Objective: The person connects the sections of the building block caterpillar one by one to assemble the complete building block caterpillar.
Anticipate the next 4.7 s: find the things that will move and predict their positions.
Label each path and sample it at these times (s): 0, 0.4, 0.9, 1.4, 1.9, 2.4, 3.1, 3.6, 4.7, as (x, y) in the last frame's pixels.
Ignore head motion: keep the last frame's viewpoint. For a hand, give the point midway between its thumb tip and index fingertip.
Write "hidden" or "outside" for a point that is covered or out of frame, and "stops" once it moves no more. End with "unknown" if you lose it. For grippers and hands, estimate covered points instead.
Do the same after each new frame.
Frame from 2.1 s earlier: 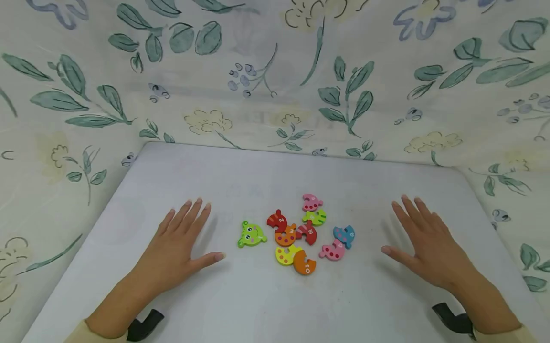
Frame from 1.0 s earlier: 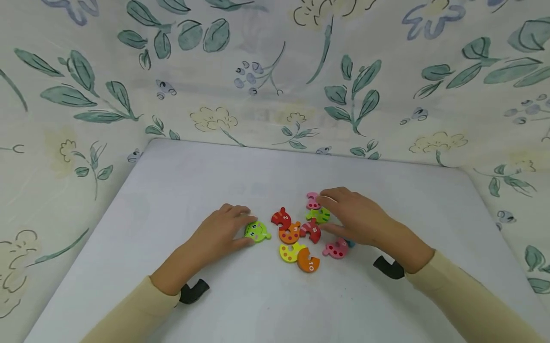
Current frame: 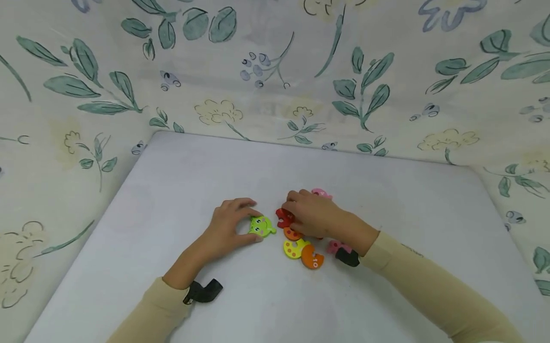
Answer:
green caterpillar head block: (261, 226) (261, 226) (261, 226) (260, 226) (259, 222) (258, 221) (256, 218) (259, 215) (261, 214)
red number 2 block: (284, 217) (282, 219) (283, 220) (278, 227) (276, 224) (274, 224) (274, 222) (274, 225) (270, 231)
left hand: (255, 228) (255, 228) (255, 227) (255, 227) (254, 225) (254, 222) (252, 218) stops
right hand: (280, 221) (278, 222) (273, 224) (267, 232) (267, 228) (267, 228) (285, 230) (292, 233) (293, 232)

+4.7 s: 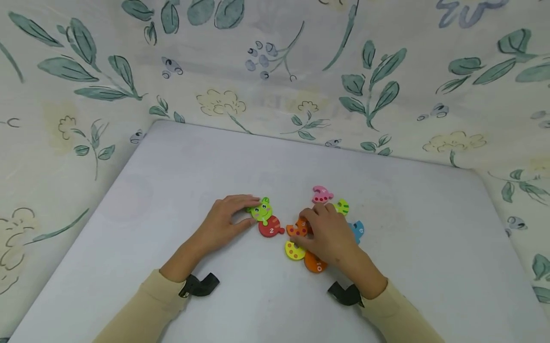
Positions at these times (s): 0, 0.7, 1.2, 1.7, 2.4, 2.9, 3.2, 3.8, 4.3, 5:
orange dotted block: (297, 230) (305, 222) (303, 223) (291, 228) (286, 231) stops
right hand: (292, 229) (296, 222) (294, 223) (281, 231) (276, 234) (276, 234) (276, 234) (279, 233) (316, 238) (322, 229)

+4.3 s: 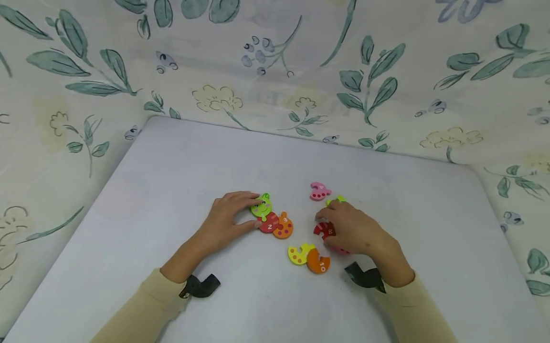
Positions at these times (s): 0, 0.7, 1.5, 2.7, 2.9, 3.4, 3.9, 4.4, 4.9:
pink dotted block: (320, 191) (320, 191) (320, 191) (320, 191) (318, 192) (296, 201) (282, 208) stops
blue caterpillar block: hidden hidden (357, 231) (353, 219) stops
right hand: (314, 235) (319, 226) (360, 224) (326, 203) (314, 199) (293, 205) (278, 209) stops

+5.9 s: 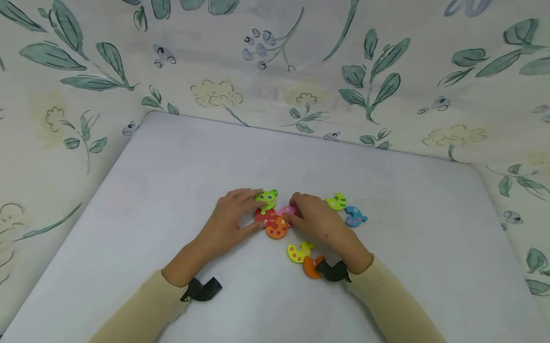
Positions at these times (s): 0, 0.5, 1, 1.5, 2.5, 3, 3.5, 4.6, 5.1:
green striped block: (337, 202) (329, 204) (333, 196) (303, 210) (299, 209) stops
left hand: (261, 217) (273, 228) stops
right hand: (281, 214) (317, 196) (327, 199) (298, 207) (290, 210) (292, 212) (297, 255) (329, 229) (321, 232)

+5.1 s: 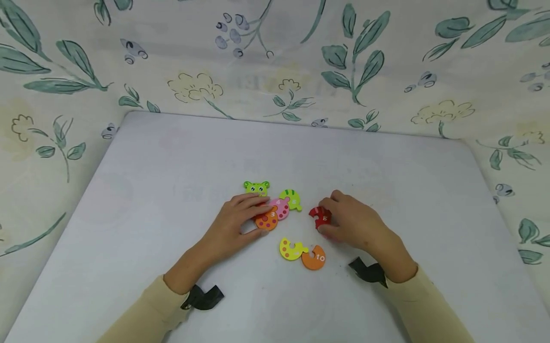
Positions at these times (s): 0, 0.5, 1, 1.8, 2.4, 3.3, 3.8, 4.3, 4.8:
red striped number 8 block: (321, 216) (319, 219) (312, 216) (300, 210) (298, 210) (315, 216) (320, 214) stops
orange number 10 tail block: (314, 258) (314, 258) (314, 258) (314, 258) (314, 258) (314, 258) (311, 258) (330, 236) hidden
right hand: (315, 221) (312, 224) (306, 220) (296, 212) (295, 213) (314, 220) (305, 263) (324, 239) (308, 230)

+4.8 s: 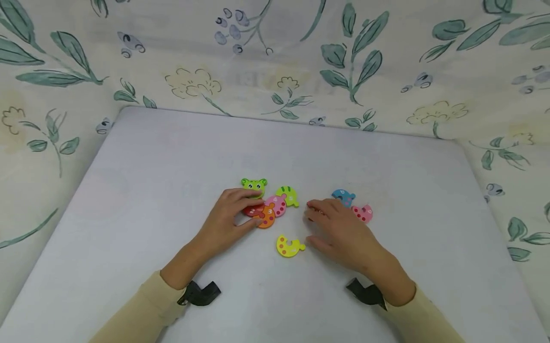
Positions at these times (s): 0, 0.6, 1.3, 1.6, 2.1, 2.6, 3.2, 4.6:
yellow dotted block: (288, 248) (288, 248) (299, 229) (301, 226) (299, 204) (298, 204) (297, 210) (294, 219)
red striped number 8 block: (321, 208) (321, 208) (321, 208) (321, 208) hidden hidden hidden (333, 210)
right hand: (305, 228) (304, 230) (291, 235) (295, 228) (293, 205) (292, 208) (295, 215) (329, 215)

